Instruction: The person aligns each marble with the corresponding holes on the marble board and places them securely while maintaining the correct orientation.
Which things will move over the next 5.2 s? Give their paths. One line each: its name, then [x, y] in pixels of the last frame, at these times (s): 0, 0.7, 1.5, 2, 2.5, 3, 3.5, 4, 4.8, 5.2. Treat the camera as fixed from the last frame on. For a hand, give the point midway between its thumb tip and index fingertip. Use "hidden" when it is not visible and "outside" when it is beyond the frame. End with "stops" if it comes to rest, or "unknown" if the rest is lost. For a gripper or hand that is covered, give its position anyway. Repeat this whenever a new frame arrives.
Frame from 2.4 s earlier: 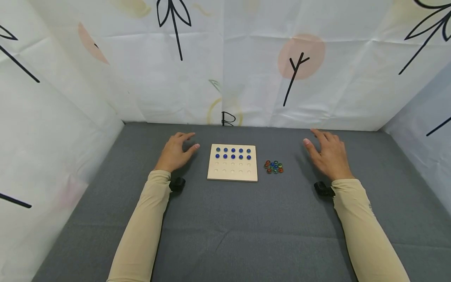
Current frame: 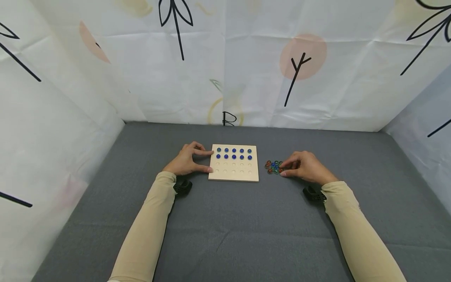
red glass marble: [281, 170] [279, 164] [249, 161] [230, 160] [221, 161] stops
right hand: [282, 173] [280, 166] [248, 164] [228, 162] [219, 162] [216, 162] [215, 163] [218, 161] [256, 158] [277, 158]

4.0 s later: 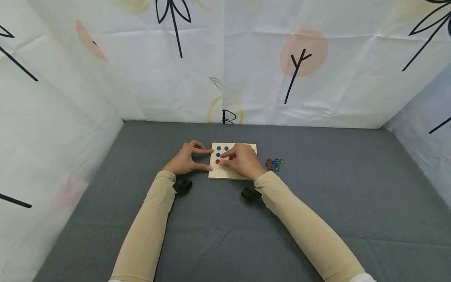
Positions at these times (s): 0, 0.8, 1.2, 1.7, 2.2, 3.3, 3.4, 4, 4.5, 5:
yellow-green glass marble: [281, 161] [281, 161] [281, 161] [281, 161] [282, 160] [282, 156] [281, 156] [267, 156] [249, 155] [237, 158]
right hand: [218, 160] [256, 157] [277, 156] [283, 159] [282, 162] [283, 157] [282, 157] [266, 158] [248, 157] [235, 161]

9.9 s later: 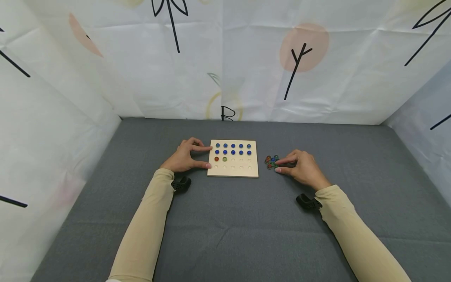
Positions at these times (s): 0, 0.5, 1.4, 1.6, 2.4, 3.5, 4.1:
green glass marble: [276, 166] [276, 167] [277, 165] [275, 164] [258, 159] [235, 158] [233, 159]
right hand: [277, 168] [276, 168] [277, 168] [277, 166] [257, 161] [233, 160] [231, 160]

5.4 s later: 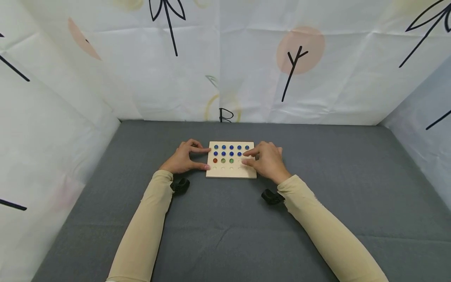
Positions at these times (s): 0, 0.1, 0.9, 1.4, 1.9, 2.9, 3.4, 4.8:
blue glass marble: hidden hidden [275, 162] [276, 162] [275, 161] [246, 159] [240, 160] [240, 161]
right hand: [242, 159] [247, 158] [277, 161] [276, 162] [276, 162] [246, 161] [239, 162] [239, 162]

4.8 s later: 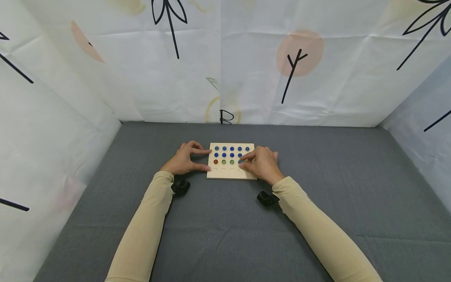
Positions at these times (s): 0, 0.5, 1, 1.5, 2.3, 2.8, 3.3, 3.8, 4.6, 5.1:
teal-green glass marble: hidden hidden hidden [273, 159] [272, 159] [267, 157] [252, 160] [248, 161] stops
right hand: [239, 163] [252, 161] [272, 158] [274, 160] [273, 161] [266, 160] [251, 162] [246, 164] [247, 164] [249, 163]

